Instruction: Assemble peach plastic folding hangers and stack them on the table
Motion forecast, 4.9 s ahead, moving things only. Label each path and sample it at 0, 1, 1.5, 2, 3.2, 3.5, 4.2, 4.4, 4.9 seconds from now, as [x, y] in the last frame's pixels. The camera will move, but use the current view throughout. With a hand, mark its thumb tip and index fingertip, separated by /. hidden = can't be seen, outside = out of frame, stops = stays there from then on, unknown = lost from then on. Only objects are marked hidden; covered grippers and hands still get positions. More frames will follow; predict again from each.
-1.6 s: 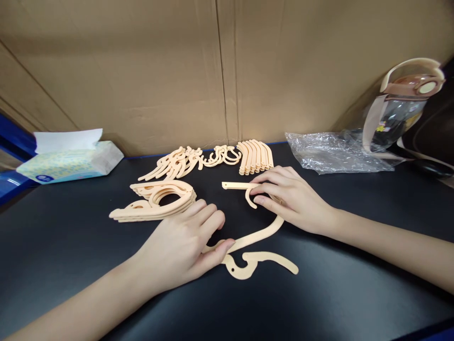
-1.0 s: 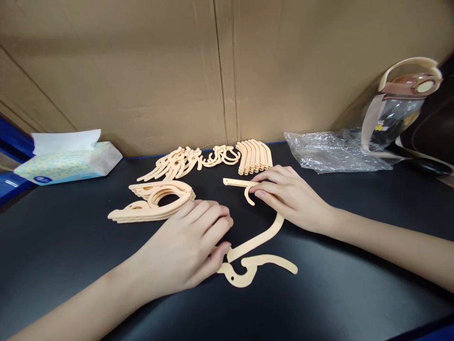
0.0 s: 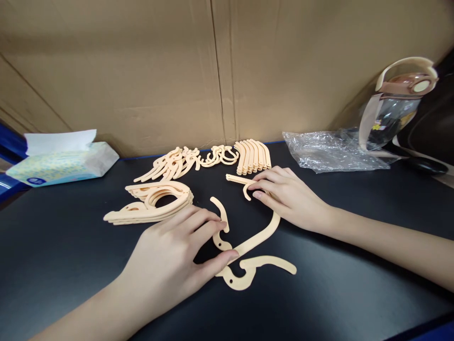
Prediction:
peach plastic folding hanger: [272, 216] [263, 215] [259, 215] [256, 211] [246, 207] [246, 212] [231, 217] stops
left hand: [233, 245]/[224, 230] [219, 248]/[236, 235] [222, 244]/[241, 238] [216, 232]/[237, 226] [220, 228]/[227, 212] [222, 228]/[228, 208] [230, 239]/[235, 211] [229, 242]/[237, 211] [229, 240]/[233, 207]
right hand: [255, 194]/[248, 194] [257, 193]/[245, 191] [259, 194]/[247, 192] [258, 192]/[250, 192] [254, 199]/[253, 202] [258, 199]/[249, 203] [251, 217]/[248, 210] [251, 219]/[246, 210] [251, 227]/[247, 224]

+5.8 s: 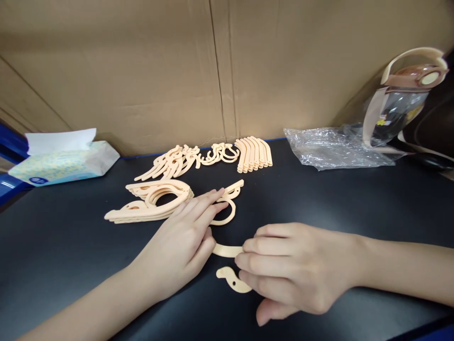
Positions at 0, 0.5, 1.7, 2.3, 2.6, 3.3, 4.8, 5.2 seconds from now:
peach plastic folding hanger: [221, 220] [218, 218] [217, 209] [220, 209] [218, 208] [218, 206] [219, 208] [220, 211]
peach plastic hanger clip piece: [243, 283] [262, 249] [277, 186] [278, 209] [278, 214] [282, 215] [279, 229] [282, 228]
left hand: [208, 227]/[230, 208] [204, 227]/[226, 208] [253, 251]/[254, 228] [255, 233]/[254, 234] [254, 230]/[253, 234] [255, 229]/[253, 235] [261, 238]/[250, 239] [261, 236]/[251, 236]
right hand: [255, 332]/[253, 280] [257, 256]/[266, 254] [268, 189]/[268, 195] [275, 210]/[283, 221] [276, 216]/[287, 226] [266, 226]/[292, 231] [272, 230]/[284, 229] [270, 237]/[284, 229]

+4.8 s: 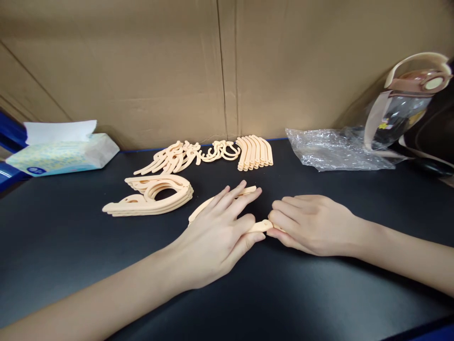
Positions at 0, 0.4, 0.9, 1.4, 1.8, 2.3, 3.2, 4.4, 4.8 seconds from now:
peach plastic folding hanger: [219, 205] [219, 207] [236, 217] [234, 217] [232, 219] [230, 216] [231, 215] [236, 217] [238, 215]
peach plastic hanger clip piece: [278, 227] [281, 226] [275, 194] [261, 198] [262, 214] [259, 224] [253, 229] [261, 223] [259, 216]
left hand: [260, 235]/[249, 236] [260, 234]/[249, 233] [234, 213]/[244, 210] [233, 205]/[241, 197] [234, 199]/[240, 189] [228, 180]/[232, 172] [227, 174]/[229, 164] [227, 176]/[231, 168] [224, 189]/[229, 169]
right hand: [271, 227]/[282, 228] [268, 235]/[283, 228] [284, 216]/[281, 221] [280, 210]/[268, 216] [286, 218]/[273, 230] [272, 257]/[269, 237] [281, 238]/[268, 243] [274, 230]/[254, 212] [273, 220]/[257, 207]

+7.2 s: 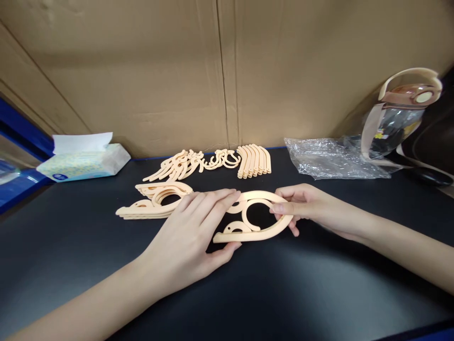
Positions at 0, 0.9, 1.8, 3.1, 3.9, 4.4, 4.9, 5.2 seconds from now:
peach plastic folding hanger: [254, 216] [243, 234] [158, 191] [159, 195] stops
peach plastic hanger clip piece: [241, 228] [231, 244] hidden hidden hidden hidden hidden hidden
left hand: [232, 234]/[241, 198] [234, 249]/[240, 209] [150, 205]/[160, 173] stops
right hand: [267, 211]/[280, 219] [260, 232]/[265, 235] [276, 176]/[265, 200] [270, 189]/[264, 208] [269, 190]/[264, 208] stops

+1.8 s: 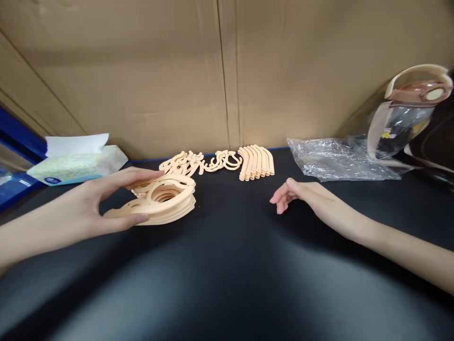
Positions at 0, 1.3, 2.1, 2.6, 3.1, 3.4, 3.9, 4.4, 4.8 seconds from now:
right hand: [283, 178]/[271, 204] [277, 192]/[270, 212] [275, 193]/[269, 213] [276, 195]/[271, 214] [276, 195]/[272, 216] [275, 195]/[272, 215] [275, 195]/[271, 214] [273, 196]/[270, 215] [280, 155]/[279, 163]

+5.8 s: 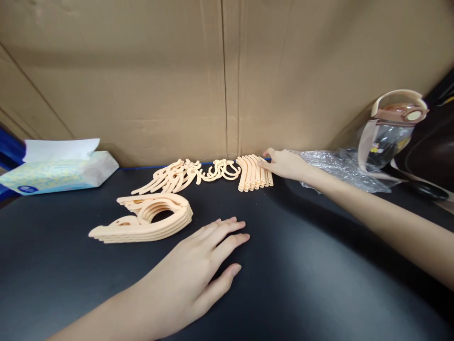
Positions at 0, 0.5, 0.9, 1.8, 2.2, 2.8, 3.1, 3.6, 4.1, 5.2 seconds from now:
curved peach plastic hanger arm: [269, 170] [269, 170] [269, 170] [270, 166] [268, 159] [240, 195] [237, 198] [241, 204] [239, 211] [242, 210]
curved peach plastic hanger arm: [265, 171] [265, 171] [265, 171] [267, 172] [269, 170] [240, 218] [242, 216] [244, 229] [253, 236] [250, 217]
left hand: [234, 265]/[251, 240] [232, 266]/[251, 240] [232, 264]/[250, 239] [231, 265]/[250, 240] [232, 264]/[250, 240] [232, 267]/[252, 254] [224, 249]/[242, 234] [221, 240]/[231, 238] [218, 241]/[230, 247] [229, 267]/[246, 270]
right hand: [259, 161]/[265, 157] [259, 160]/[264, 157] [256, 163]/[265, 156] [262, 163]/[266, 156] [264, 158]/[267, 150] [255, 195]/[253, 202] [247, 201]/[250, 205] [254, 206]/[244, 212] [243, 214]/[234, 210] [245, 217]/[250, 213]

